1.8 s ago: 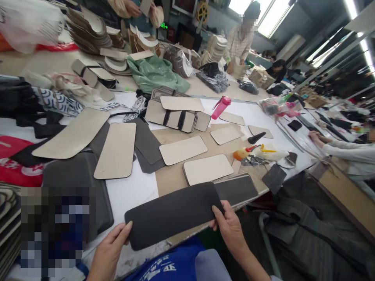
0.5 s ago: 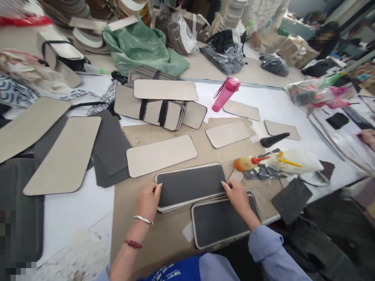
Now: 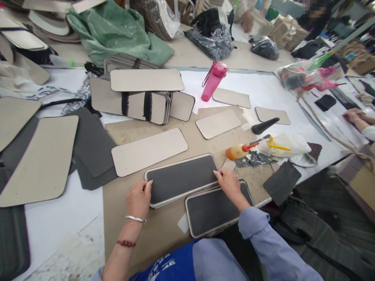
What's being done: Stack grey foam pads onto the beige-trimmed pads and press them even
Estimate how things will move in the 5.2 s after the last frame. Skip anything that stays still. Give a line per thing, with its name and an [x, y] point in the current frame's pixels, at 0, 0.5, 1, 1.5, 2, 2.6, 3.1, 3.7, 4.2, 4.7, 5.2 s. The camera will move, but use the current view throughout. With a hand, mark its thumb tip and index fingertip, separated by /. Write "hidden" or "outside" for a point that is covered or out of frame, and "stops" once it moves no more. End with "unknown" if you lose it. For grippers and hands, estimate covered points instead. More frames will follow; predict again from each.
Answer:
grey foam pad: [182, 178] [185, 177] [184, 178] [183, 178] [183, 178] [181, 179] [179, 180] [184, 178] [178, 186] [110, 242] [97, 247]
beige panel with dark edge: [182, 180] [182, 180] [182, 180] [182, 180] [182, 180] [182, 180] [182, 180] [183, 181] [175, 192] [104, 249] [90, 253]
left hand: [150, 182]/[150, 188] [150, 182]/[150, 189] [150, 183]/[149, 188] [149, 183]/[147, 187] [150, 183]/[148, 187] [150, 183]/[147, 187] [151, 184]/[148, 187] [141, 195]/[142, 191] [132, 197]/[135, 193] [44, 272]/[51, 263] [63, 266]/[56, 250]
right hand: [215, 171]/[217, 176] [214, 171]/[218, 176] [214, 171]/[218, 176] [213, 171]/[218, 177] [214, 170]/[217, 176] [210, 170]/[218, 162] [200, 173]/[204, 159] [215, 167]/[215, 161] [217, 176]/[222, 165] [157, 213]/[162, 200] [128, 227]/[126, 209]

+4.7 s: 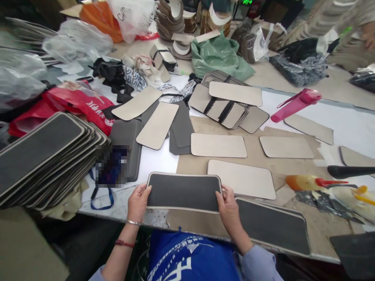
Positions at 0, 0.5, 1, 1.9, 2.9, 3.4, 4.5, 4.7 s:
grey foam pad: [184, 192] [174, 191] [175, 193] [176, 190] [176, 193] [176, 193] hidden hidden
beige panel with dark edge: [184, 194] [173, 191] [174, 192] [175, 191] [176, 193] [176, 193] hidden hidden
beige panel with dark edge: [219, 145] [219, 145] [219, 145] [219, 145] [187, 156] [179, 157] [157, 185] [157, 185]
left hand: [153, 186]/[150, 185] [156, 190]/[154, 179] [165, 190]/[163, 175] [165, 190]/[162, 173] [165, 165]/[166, 169] [152, 168]/[154, 171] [131, 196]/[134, 190] [130, 199]/[134, 193]
right hand: [218, 193]/[221, 186] [192, 191]/[195, 178] [185, 194]/[184, 180] [191, 172]/[190, 163] [199, 164]/[196, 165] [211, 151]/[211, 153] [185, 148]/[183, 144] [186, 143]/[183, 143]

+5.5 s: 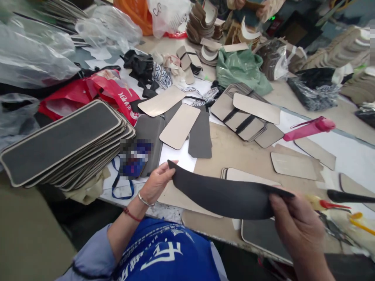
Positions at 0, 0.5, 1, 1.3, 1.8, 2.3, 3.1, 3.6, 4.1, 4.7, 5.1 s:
grey foam pad: [226, 197] [191, 202] [192, 194] stops
stack of beige panels: [249, 176] [249, 176] [249, 176] [249, 176] [254, 183] stops
left hand: [175, 168]/[176, 159] [166, 188]/[159, 197] [168, 181]/[163, 187] stops
right hand: [273, 197]/[268, 191] [225, 205]/[226, 214] [222, 197]/[223, 206] [233, 199]/[230, 205] [228, 199]/[225, 201] [223, 200]/[223, 204] stops

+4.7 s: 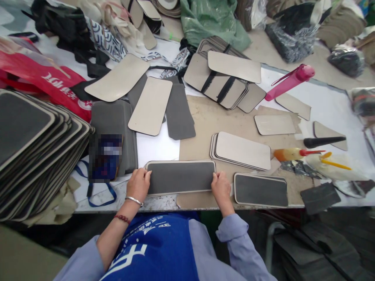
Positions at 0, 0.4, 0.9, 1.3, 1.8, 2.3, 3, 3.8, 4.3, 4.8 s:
left hand: [149, 172]/[148, 177] [150, 172]/[148, 177] [149, 172]/[147, 177] [149, 172]/[146, 177] [148, 172]/[145, 178] [149, 172]/[145, 178] [175, 188]/[176, 176] [171, 184]/[176, 172] stops
right hand: [215, 175]/[215, 177] [215, 174]/[216, 176] [214, 175]/[215, 177] [214, 174]/[215, 177] [214, 174]/[215, 177] [214, 174]/[215, 177] [214, 174]/[215, 177] [179, 178]/[185, 164] [189, 177]/[195, 160] [207, 171]/[213, 159]

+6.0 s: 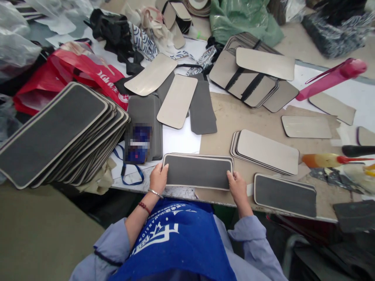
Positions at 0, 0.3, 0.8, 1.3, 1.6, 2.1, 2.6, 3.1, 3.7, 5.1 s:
grey foam pad: [197, 172] [197, 172] [197, 173] [199, 172] [200, 168] [192, 166] [192, 166] [192, 166] [192, 166] hidden
beige panel with dark edge: [177, 101] [177, 101] [177, 101] [177, 101] [177, 101] [177, 101] [176, 100] [174, 95] [163, 142] [200, 162]
left hand: [168, 165]/[169, 168] [167, 165]/[168, 171] [168, 165]/[168, 170] [169, 164]/[170, 169] [170, 164]/[171, 164] [162, 170]/[163, 164] [169, 128]/[168, 126] [169, 114]/[168, 116] [140, 156]/[139, 159] [160, 167]/[160, 163]
right hand: [229, 171]/[228, 177] [229, 171]/[230, 179] [229, 170]/[231, 179] [232, 170]/[234, 180] [229, 158]/[231, 157] [183, 128]/[181, 131] [187, 118]/[185, 117] [185, 114]/[182, 114] [206, 119]/[199, 117] [206, 133]/[202, 129]

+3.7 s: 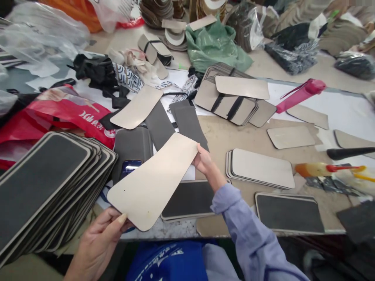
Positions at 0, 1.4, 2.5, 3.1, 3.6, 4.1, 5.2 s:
beige panel with dark edge: [154, 183] [196, 199] stops
grey foam pad: hidden [192, 133] [199, 220] [190, 227] [195, 198] [197, 196] [195, 194]
left hand: [127, 214]/[128, 212] [154, 208]/[154, 200] [158, 230]/[159, 224] [139, 226]/[152, 216] [162, 196]/[161, 201] [163, 192]/[162, 199] [163, 191]/[160, 195]
right hand: [197, 145]/[190, 145] [199, 157]/[195, 154] [245, 231]/[246, 235] [238, 226]/[237, 217] [230, 196]/[233, 204] [228, 194]/[232, 201] [229, 192]/[232, 201]

